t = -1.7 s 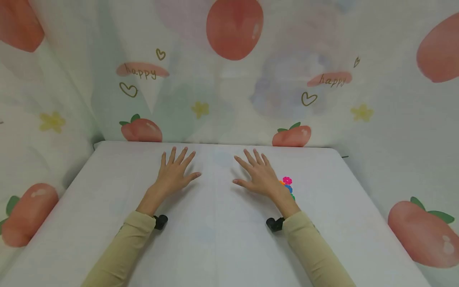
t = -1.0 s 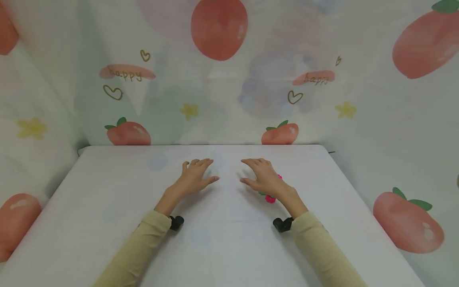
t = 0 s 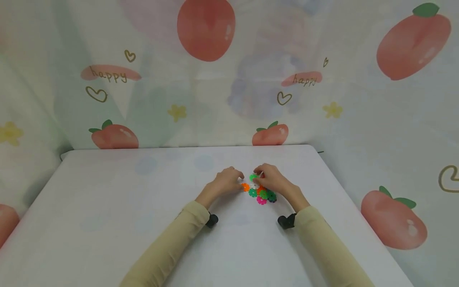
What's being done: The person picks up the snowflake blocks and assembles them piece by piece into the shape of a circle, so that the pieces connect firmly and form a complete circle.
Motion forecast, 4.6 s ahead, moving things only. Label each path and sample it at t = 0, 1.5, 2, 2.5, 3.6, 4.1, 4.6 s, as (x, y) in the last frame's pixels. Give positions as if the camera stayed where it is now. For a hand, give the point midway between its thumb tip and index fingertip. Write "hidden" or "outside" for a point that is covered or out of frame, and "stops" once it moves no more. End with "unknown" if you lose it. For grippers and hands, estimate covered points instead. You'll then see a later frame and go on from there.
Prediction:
orange snowflake block: (246, 187) (204, 178) (199, 174) (199, 175) (195, 187) (190, 184) (189, 184)
light green snowflake block: (254, 178) (223, 174) (208, 172) (205, 174) (199, 179) (191, 178) (191, 178)
left hand: (251, 183) (213, 178) (207, 174) (206, 176) (205, 178) (198, 177) (198, 178)
right hand: (261, 177) (230, 173) (216, 169) (213, 171) (209, 175) (235, 172) (255, 182)

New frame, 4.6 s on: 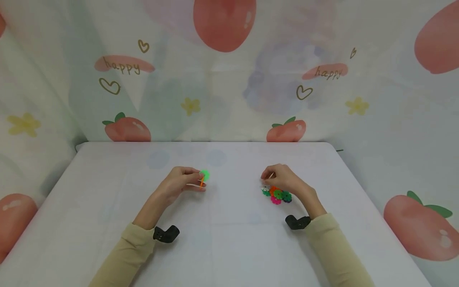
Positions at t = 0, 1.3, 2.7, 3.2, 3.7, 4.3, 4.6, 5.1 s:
orange snowflake block: (202, 182) (208, 185) (207, 189) (212, 195) stops
light green snowflake block: (204, 175) (211, 178) (210, 182) (212, 186) (208, 191) stops
white snowflake block: (265, 187) (233, 177) (218, 179) (216, 180) (211, 183) (208, 183) stops
left hand: (212, 176) (219, 180) (219, 182) (220, 184) (220, 182) stops
right hand: (270, 181) (243, 175) (228, 177) (225, 179) (224, 177) (259, 181) (272, 186) (274, 189)

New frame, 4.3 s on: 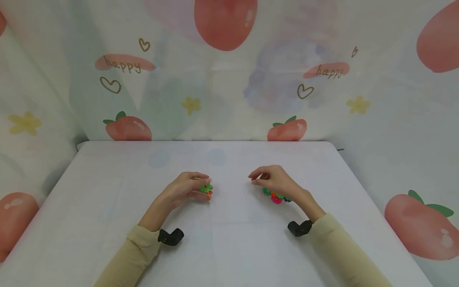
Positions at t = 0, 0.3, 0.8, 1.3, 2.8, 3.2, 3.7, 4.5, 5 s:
orange snowflake block: (209, 195) (209, 194) (209, 194) (210, 194) (208, 198) (211, 203) stops
light green snowflake block: (207, 189) (206, 189) (207, 188) (207, 187) (207, 192) (208, 194) stops
teal green snowflake block: (266, 191) (266, 191) (265, 190) (248, 180) (216, 177) (212, 178) (206, 181) stops
orange snowflake block: hidden hidden hidden (258, 191) (258, 191) (258, 191) (258, 191) (257, 191) (246, 186)
right hand: (259, 181) (273, 185) (275, 188) (259, 180) (224, 174) (221, 174) (242, 176) (267, 190) (257, 184)

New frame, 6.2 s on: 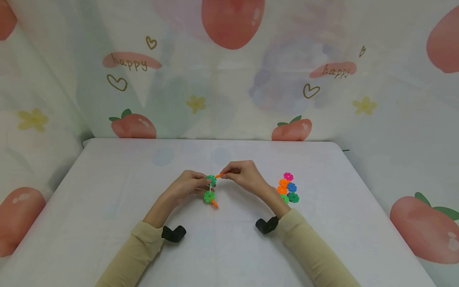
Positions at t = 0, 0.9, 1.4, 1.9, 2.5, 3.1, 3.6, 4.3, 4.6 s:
teal green snowflake block: (212, 181) (210, 184) (210, 177) (203, 180) (200, 182) (201, 183) (202, 184) stops
orange snowflake block: (219, 175) (216, 179) (216, 173) (206, 173) stops
light green snowflake block: (285, 199) (285, 199) (285, 199) (285, 199) (285, 199) (278, 197) (250, 182) (220, 172) (213, 169)
left hand: (221, 182) (220, 185) (217, 179) stops
right hand: (230, 176) (226, 179) (229, 173) (252, 177) (285, 189) (288, 196) (259, 181) (229, 170) (223, 168)

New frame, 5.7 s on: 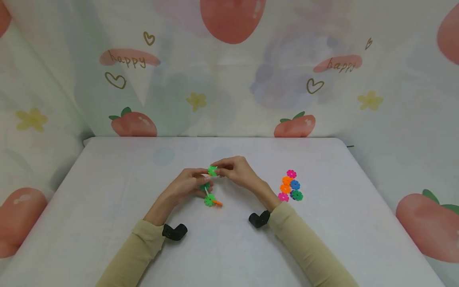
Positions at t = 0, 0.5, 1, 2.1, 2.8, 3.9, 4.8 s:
orange snowflake block: (218, 204) (221, 199) (224, 196) (226, 197) (226, 198) (225, 203) (223, 206)
orange snowflake block: (208, 174) (207, 175) (205, 178) (205, 180) (206, 182) (206, 184) (205, 186)
light green snowflake block: (212, 171) (209, 168) (205, 171) (205, 172) (205, 174) (206, 176) (206, 178)
orange snowflake block: (285, 188) (285, 188) hidden (285, 188) (270, 181) (219, 171) (212, 173)
right hand: (222, 169) (225, 169) (253, 174) (291, 189) (279, 181) (228, 172) (221, 173)

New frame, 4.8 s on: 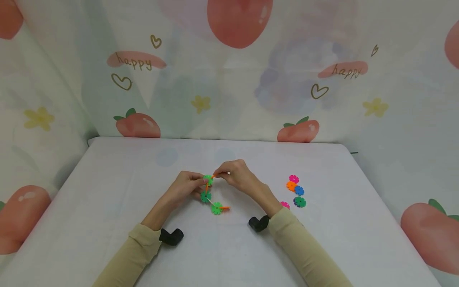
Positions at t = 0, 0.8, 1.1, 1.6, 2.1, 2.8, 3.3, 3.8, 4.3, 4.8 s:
orange snowflake block: (225, 209) (228, 207) (228, 196) (230, 196) (230, 195) (229, 197) (230, 197) (231, 200) stops
light green snowflake block: (217, 209) (219, 207) (221, 198) (222, 199) (222, 199) (222, 200) (222, 201) (224, 203) (223, 205) (223, 207)
orange snowflake block: (214, 175) (214, 174) (206, 170) (208, 171) (205, 173) (205, 173) (206, 175) (208, 175) stops
pink snowflake block: (285, 205) (285, 205) (285, 205) (285, 205) (285, 205) (271, 197) (243, 179) (223, 171) (214, 169) (213, 170)
right hand: (224, 176) (226, 173) (242, 173) (268, 182) (291, 197) (279, 198) (250, 178) (232, 169) (224, 167) (223, 169)

